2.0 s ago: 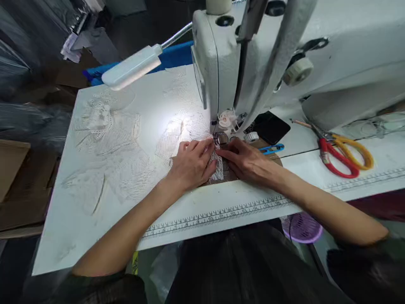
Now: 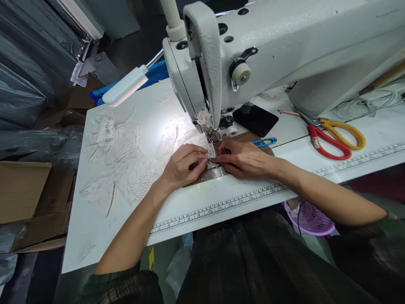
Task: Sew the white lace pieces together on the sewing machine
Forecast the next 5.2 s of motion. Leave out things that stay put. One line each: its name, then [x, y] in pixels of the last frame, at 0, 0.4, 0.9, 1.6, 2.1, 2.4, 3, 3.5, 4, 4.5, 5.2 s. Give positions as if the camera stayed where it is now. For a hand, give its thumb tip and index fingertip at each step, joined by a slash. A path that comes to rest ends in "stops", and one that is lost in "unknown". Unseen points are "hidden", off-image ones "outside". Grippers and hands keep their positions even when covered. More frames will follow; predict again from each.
white lace piece: [204, 149] [206, 149] [210, 154] [206, 150] [202, 145] [200, 143] [198, 138] [194, 134] [190, 132] [191, 136] [193, 139]
white lace piece: [171, 140] [171, 140] [171, 140] [171, 140] [171, 140] [171, 140] [171, 140] [171, 140] [171, 140] [176, 146] [187, 183]
left hand: [207, 160]/[208, 161] [210, 164]/[210, 166] [208, 164]/[210, 166] [212, 173]/[213, 167] [210, 168]/[212, 159] [209, 164]/[211, 154] [210, 161]/[210, 147] [210, 159]/[210, 142] [207, 155]/[202, 135] [183, 163]/[181, 154] [219, 199]/[205, 191]
right hand: [222, 165]/[212, 162] [225, 164]/[213, 161] [228, 155]/[213, 152] [225, 158]/[213, 154] [223, 152]/[212, 145] [224, 154]/[212, 147] [223, 154]/[212, 145] [221, 134]/[229, 141] [229, 142]/[228, 142] [228, 153]/[222, 150] [275, 160]/[267, 149]

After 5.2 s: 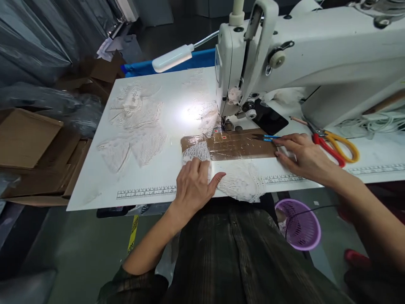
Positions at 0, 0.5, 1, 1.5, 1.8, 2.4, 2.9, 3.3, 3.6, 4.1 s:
blue thread snips: [270, 139] [264, 147] [221, 159] [216, 164] [237, 153] [266, 137] stops
white lace piece: [197, 155] [197, 150] [192, 145] [191, 145] [190, 138] [175, 137] stops
white lace piece: [241, 181] [231, 183] [231, 183] [231, 183] [231, 183] [215, 169] [212, 157] [211, 163] [222, 172] [217, 164]
left hand: [222, 174]/[210, 167] [219, 166]/[203, 137] [214, 170]/[200, 137] [214, 170]/[200, 139] [212, 164]/[195, 137] [205, 182]/[210, 172] [202, 139]/[209, 150] [206, 148]/[201, 150] [220, 162]/[215, 158] [222, 145]/[220, 142]
right hand: [278, 154]/[272, 145] [268, 149]/[269, 153] [217, 157]/[231, 164] [212, 162]/[223, 163] [231, 151]/[239, 152] [237, 186]/[227, 165] [278, 200]/[278, 208] [221, 184]/[219, 180] [235, 202]/[232, 202] [234, 175]/[227, 176]

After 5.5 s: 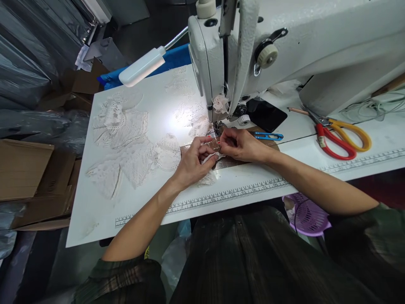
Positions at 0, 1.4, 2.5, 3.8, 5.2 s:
left hand: [218, 158]/[213, 142] [219, 161]/[217, 145] [222, 159]/[212, 140] [224, 162]/[214, 141] [219, 158]/[221, 161]
right hand: [219, 149]/[224, 149] [222, 160]/[220, 160] [222, 156]/[225, 156] [229, 148]/[229, 152] [226, 155]/[224, 154]

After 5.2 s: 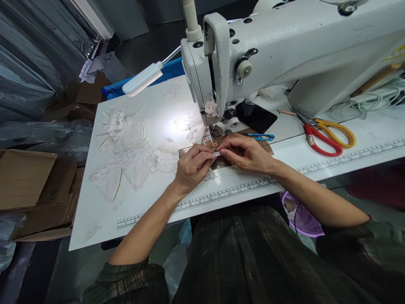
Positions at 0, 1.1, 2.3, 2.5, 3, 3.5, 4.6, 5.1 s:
white lace piece: [208, 166] [210, 163] [207, 165] [208, 164] [209, 165] [212, 163] [213, 158] [212, 158]
left hand: [215, 158]/[217, 160] [216, 156]/[209, 150] [215, 158]/[209, 145] [215, 158]/[208, 143] [215, 157]/[215, 159] stops
right hand: [220, 155]/[218, 154] [219, 159]/[214, 143] [220, 156]/[220, 150] [220, 157]/[220, 155] [220, 156]/[218, 154] [223, 152]/[225, 155] [220, 159]/[223, 156] [217, 158]/[216, 158]

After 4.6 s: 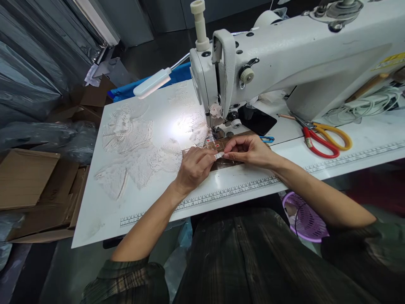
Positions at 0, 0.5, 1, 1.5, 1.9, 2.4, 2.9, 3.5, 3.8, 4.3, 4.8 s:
white lace piece: [216, 158] [215, 158] [210, 151] [206, 166] [195, 153] [196, 154] [197, 153] [196, 150] [193, 148] [191, 154] [194, 161]
left hand: [212, 158]/[217, 163] [213, 159]/[218, 162] [208, 153]/[209, 158] [203, 150]/[201, 146] [185, 136]/[181, 137] [188, 141]/[181, 136] [187, 143]/[186, 142] [185, 142]/[180, 139] [178, 144]/[177, 137] [184, 150]/[176, 161] [198, 152]/[193, 141]
right hand: [223, 159]/[226, 156] [220, 157]/[219, 158] [226, 147]/[226, 161] [205, 162]/[200, 160] [196, 142]/[199, 146] [201, 146]/[202, 147] [211, 142]/[209, 142] [209, 143]/[209, 143] [210, 144]/[209, 140] [198, 146]/[201, 149] [198, 148]/[202, 149]

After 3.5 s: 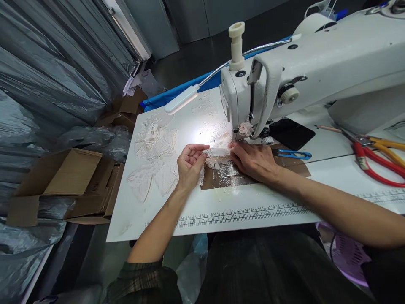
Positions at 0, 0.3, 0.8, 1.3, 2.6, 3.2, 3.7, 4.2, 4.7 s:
white lace piece: [219, 162] [216, 160] [215, 168] [218, 175] [216, 172] [217, 173] [218, 168] [206, 166] [188, 135]
left hand: [209, 155]/[204, 150] [202, 156]/[201, 149] [208, 164]/[199, 173] [222, 167]/[217, 154] [221, 167]/[217, 156] [215, 160]/[210, 150] [213, 154]/[204, 146] [199, 154]/[204, 153] [183, 139]/[179, 133]
right hand: [233, 155]/[232, 154] [233, 156]/[232, 151] [223, 161]/[225, 163] [223, 162]/[226, 162] [227, 158]/[231, 163] [222, 165]/[224, 160] [223, 156]/[230, 161] [213, 163]/[215, 163] [204, 134]/[199, 134]

